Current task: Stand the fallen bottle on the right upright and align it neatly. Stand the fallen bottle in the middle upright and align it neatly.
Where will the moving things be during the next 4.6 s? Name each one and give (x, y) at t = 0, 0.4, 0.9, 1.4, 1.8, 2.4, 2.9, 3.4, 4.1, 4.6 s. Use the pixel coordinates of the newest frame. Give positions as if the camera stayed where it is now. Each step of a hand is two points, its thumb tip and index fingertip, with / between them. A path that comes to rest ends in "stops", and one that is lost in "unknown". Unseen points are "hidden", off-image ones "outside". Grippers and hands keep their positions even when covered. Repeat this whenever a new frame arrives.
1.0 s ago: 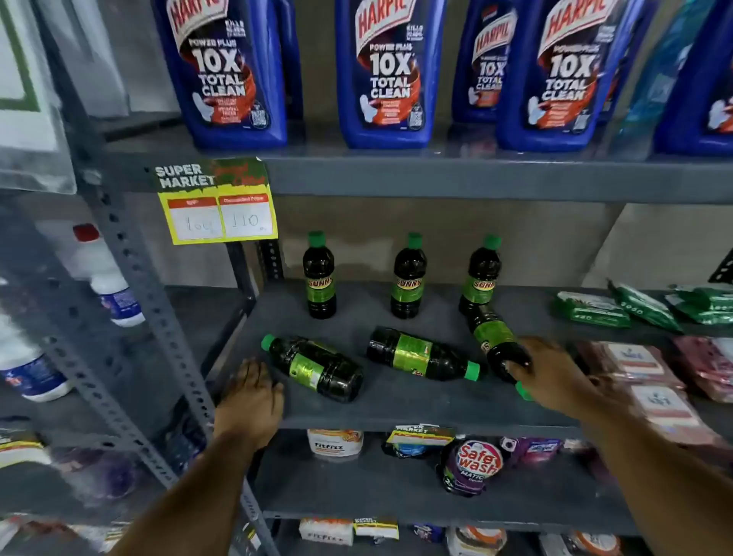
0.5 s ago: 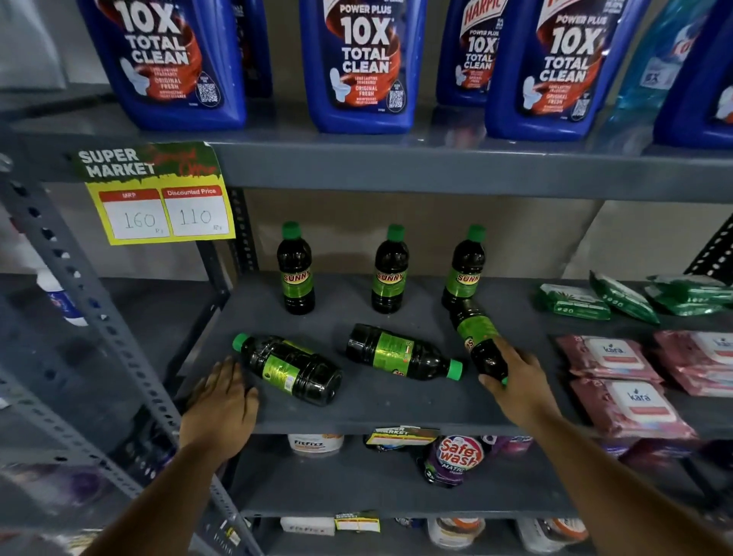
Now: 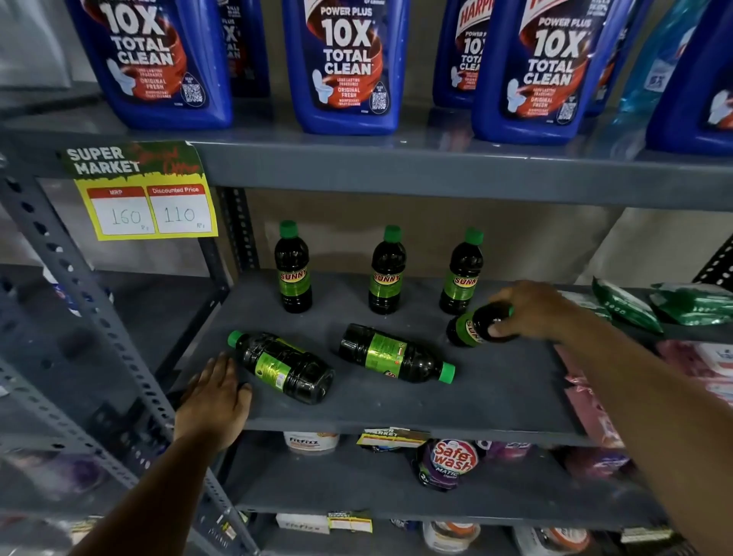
dark Sunny bottle with green cap: (479, 324) (486, 328) (485, 317) (487, 331) (493, 344) (489, 338) stops
dark Sunny bottle with green cap: (392, 354) (392, 354) (392, 354) (392, 354) (392, 354) (392, 354) (392, 354) (387, 351) (398, 337) (404, 333)
right hand: (489, 334)/(489, 303) (488, 310)/(478, 288) (463, 322)/(499, 298) (462, 359)/(484, 333) (465, 377)/(489, 350) (465, 373)/(486, 345) (440, 378)/(463, 353) (426, 386)/(409, 336) (397, 297)/(386, 282) (381, 368)/(416, 323)

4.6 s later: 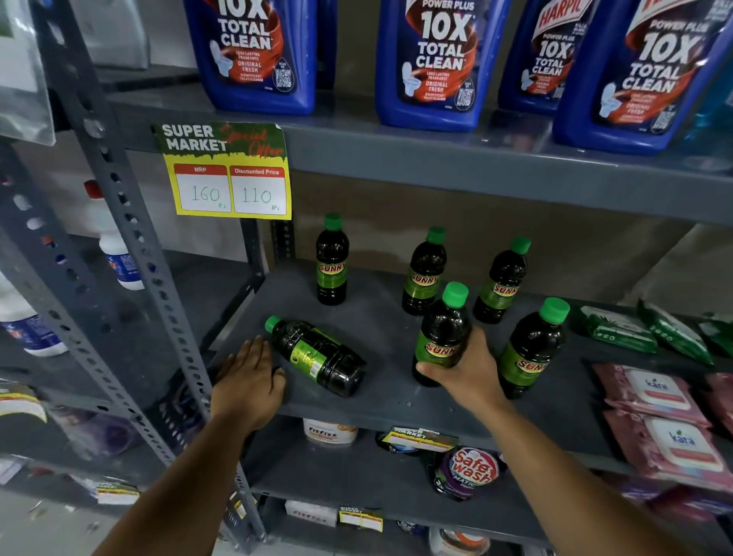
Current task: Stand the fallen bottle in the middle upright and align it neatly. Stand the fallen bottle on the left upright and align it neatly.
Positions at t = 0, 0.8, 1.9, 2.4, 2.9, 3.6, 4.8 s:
dark Sunny bottle with green cap: (317, 357) (317, 357) (315, 318) (324, 314) (324, 316) (325, 315) (307, 349)
right hand: (416, 368)/(453, 327) (413, 364)/(447, 331) (303, 356)/(344, 319) (303, 358)/(339, 328) (305, 361)/(338, 324) (310, 355)/(333, 333) (302, 401)/(352, 347)

